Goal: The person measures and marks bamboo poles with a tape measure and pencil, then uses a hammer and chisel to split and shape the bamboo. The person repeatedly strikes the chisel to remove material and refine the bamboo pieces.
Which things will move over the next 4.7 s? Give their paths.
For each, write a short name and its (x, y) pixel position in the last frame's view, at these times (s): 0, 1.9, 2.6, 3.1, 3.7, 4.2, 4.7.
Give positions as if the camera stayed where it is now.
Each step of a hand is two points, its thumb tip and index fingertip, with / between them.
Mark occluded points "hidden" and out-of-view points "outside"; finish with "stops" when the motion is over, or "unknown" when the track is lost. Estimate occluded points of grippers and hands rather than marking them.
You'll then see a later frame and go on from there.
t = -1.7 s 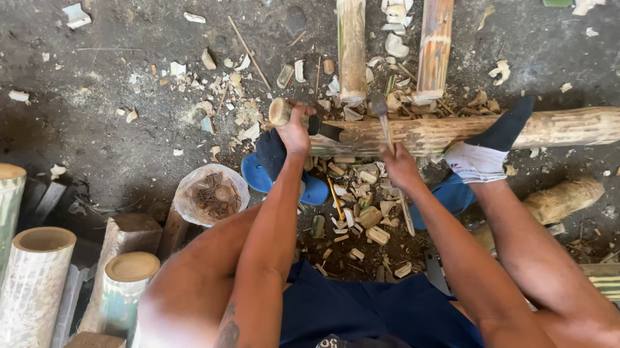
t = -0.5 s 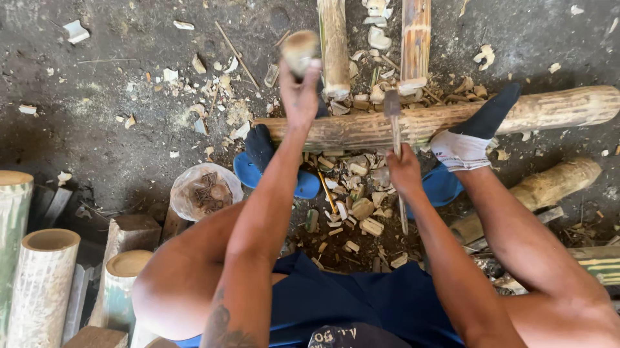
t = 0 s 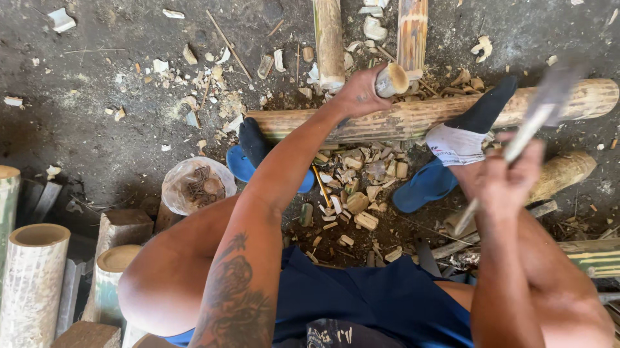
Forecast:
claw hammer with wooden handle: (528, 130) outside (413, 140) (392, 147) (383, 151) (383, 151) (365, 56)
chisel with wooden handle: (376, 91) (387, 106) (384, 107) (322, 105) (278, 106) (288, 97) (287, 105)
left hand: (390, 107)/(395, 68) (392, 124)/(404, 86) (386, 129)/(402, 97) (343, 110)/(334, 93) (280, 86)/(272, 79) (298, 81)/(293, 75) (302, 99)/(299, 91)
right hand: (491, 153)/(499, 144) (601, 123)/(613, 112) (404, 157)/(419, 137) (386, 164)/(386, 162) (378, 168)/(381, 162) (378, 171)/(382, 166) (373, 96)/(370, 74)

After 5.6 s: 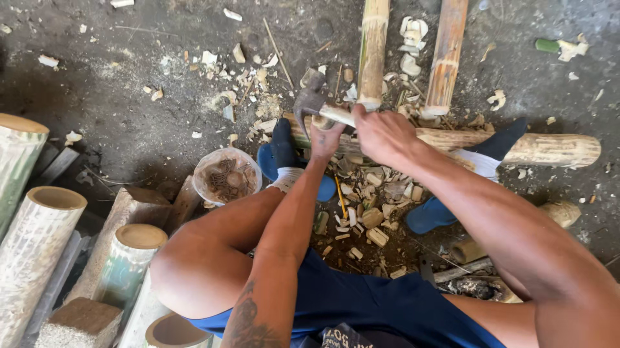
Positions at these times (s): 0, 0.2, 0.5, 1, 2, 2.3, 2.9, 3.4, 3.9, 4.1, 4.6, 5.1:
claw hammer with wooden handle: (334, 113) (302, 72) (337, 97) (329, 59) (414, 155) (413, 156) (414, 157) (575, 129) outside (603, 170) outside outside
chisel with wooden handle: (325, 126) (327, 118) (329, 114) (330, 114) (409, 101) (381, 86) (398, 98) (416, 114) (431, 123) (429, 124) (425, 127) (424, 128)
left hand: (346, 116)/(339, 105) (347, 113)/(340, 103) (350, 112)/(341, 102) (349, 109)/(345, 102) (426, 102)/(417, 85) (404, 83)/(394, 65) (416, 103)/(412, 77) (426, 127)/(433, 102) (431, 139)/(444, 111) (428, 138)/(438, 113) (425, 141)/(433, 114) (424, 142)/(434, 115)
right hand: (372, 125)/(362, 106) (356, 109)/(354, 94) (364, 113)/(366, 89) (355, 94)/(360, 77) (403, 172)/(406, 169) (402, 170)/(404, 168) (404, 169)/(406, 168) (520, 147)/(534, 134) (583, 167)/(581, 161) (554, 154)/(548, 153) outside (617, 167)/(610, 155)

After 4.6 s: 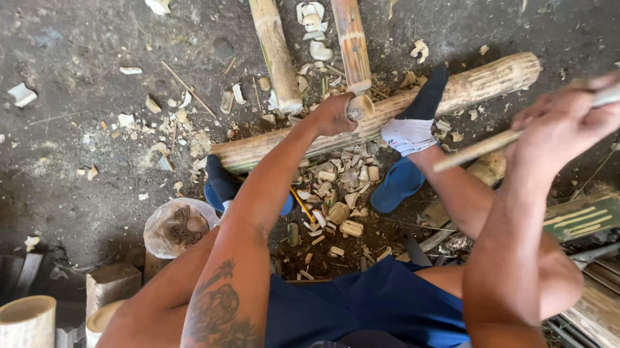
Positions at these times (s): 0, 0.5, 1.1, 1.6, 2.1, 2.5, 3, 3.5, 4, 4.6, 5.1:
claw hammer with wooden handle: (572, 111) (558, 86) (468, 108) (392, 121) (365, 141) (379, 146) (408, 138) (394, 138) (382, 140) (402, 130) (371, 145)
chisel with wooden handle: (350, 112) (350, 113) (347, 117) (343, 118) (296, 122) (319, 105) (322, 105) (348, 121) (345, 121) (351, 112) (337, 123)
left hand: (354, 126)/(354, 95) (354, 127)/(355, 96) (350, 133)/(352, 99) (347, 134)/(353, 104) (318, 126)/(313, 97) (338, 112)/(328, 81) (339, 114)/(321, 70) (357, 139)/(364, 98) (352, 140)/(362, 98) (352, 137)/(362, 104) (346, 143)/(359, 109)
right hand: (545, 97)/(528, 88) (520, 99)/(514, 86) (448, 123)/(448, 117) (390, 147)/(391, 141) (364, 162)/(365, 158) (375, 170)/(376, 165) (399, 163)/(399, 159) (396, 161)/(394, 150) (383, 160)/(383, 151) (399, 156)/(403, 148) (376, 168)/(381, 158)

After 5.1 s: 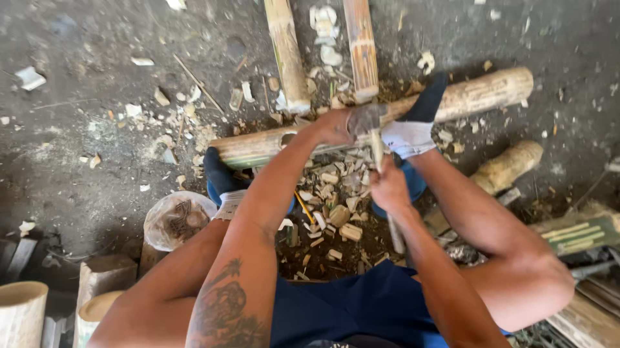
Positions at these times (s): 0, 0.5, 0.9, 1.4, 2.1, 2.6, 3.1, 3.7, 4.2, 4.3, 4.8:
claw hammer with wooden handle: (376, 147) (372, 150) (404, 148) (333, 135) (322, 124) (227, 122) (194, 128) (209, 145) (229, 139) (249, 138) (349, 98)
chisel with wooden handle: (344, 124) (341, 126) (270, 82) (237, 138) (246, 135) (254, 141) (255, 141) (257, 140) (259, 141) (261, 144) (288, 106)
left hand: (352, 144)/(366, 111) (349, 146)/(358, 119) (282, 62)/(255, 55) (239, 124)/(228, 120) (254, 126)/(248, 120) (268, 132)/(263, 130) (265, 133)/(261, 129) (276, 133)/(263, 128) (275, 134)/(271, 129) (273, 134)/(268, 128) (308, 106)/(306, 100)
right hand: (379, 170)/(384, 161) (373, 173)/(380, 162) (394, 172)/(396, 166) (341, 160)/(340, 153) (331, 152)/(328, 146) (265, 137)/(260, 120) (211, 140)/(203, 128) (230, 139)/(225, 125) (259, 142)/(257, 132) (277, 145)/(274, 132) (358, 125)/(357, 116)

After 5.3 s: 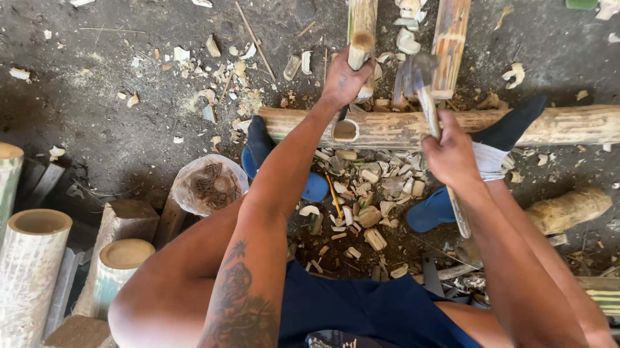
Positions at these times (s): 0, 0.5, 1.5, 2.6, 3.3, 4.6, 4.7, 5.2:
claw hammer with wooden handle: (429, 111) (396, 77) (374, 98) (387, 87) (389, 115) (459, 101) (364, 111) (364, 118)
chisel with wooden handle: (355, 68) (353, 80) (343, 102) (350, 93) (362, 113) (343, 100) (339, 110) (340, 114)
left hand: (370, 64)/(367, 55) (372, 81)/(372, 68) (362, 102)/(361, 100) (364, 91)/(364, 60) (375, 118)/(380, 100) (358, 107)/(351, 81) (363, 110)/(354, 82) (368, 114)/(356, 85)
right hand: (428, 136)/(432, 119) (415, 102)/(423, 78) (390, 115)/(397, 101) (408, 115)/(416, 95) (392, 135)/(398, 122) (412, 111)/(410, 87) (386, 132)/(388, 110) (381, 139)/(392, 117)

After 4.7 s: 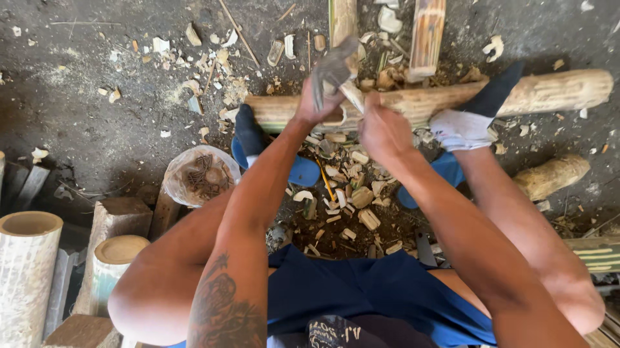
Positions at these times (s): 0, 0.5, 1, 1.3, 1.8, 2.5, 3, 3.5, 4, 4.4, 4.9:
claw hammer with wooden handle: (351, 92) (351, 100) (394, 96) (401, 88) (358, 73) (387, 91) (344, 88) (370, 97) (408, 61) outside outside
chisel with wooden handle: (326, 95) (328, 99) (344, 81) (329, 85) (321, 102) (320, 108) (323, 109) (332, 87) (337, 57) (343, 53) (345, 57)
left hand: (349, 94)/(339, 66) (355, 98)/(341, 69) (366, 91)/(358, 63) (345, 88)/(335, 67) (342, 102)/(329, 84) (340, 112)/(324, 95) (338, 103)/(328, 97) (342, 90)/(331, 67) (350, 47)/(337, 29) (358, 47)/(345, 32) (363, 55)/(348, 34)
right hand: (374, 111)/(374, 89) (369, 119)/(378, 97) (398, 125)/(400, 114) (402, 120)/(406, 108) (387, 117)/(390, 99) (360, 116)/(365, 94) (361, 117)/(365, 100) (379, 126)/(383, 113) (414, 95)/(413, 85) (406, 43)/(412, 21) (409, 24)/outside

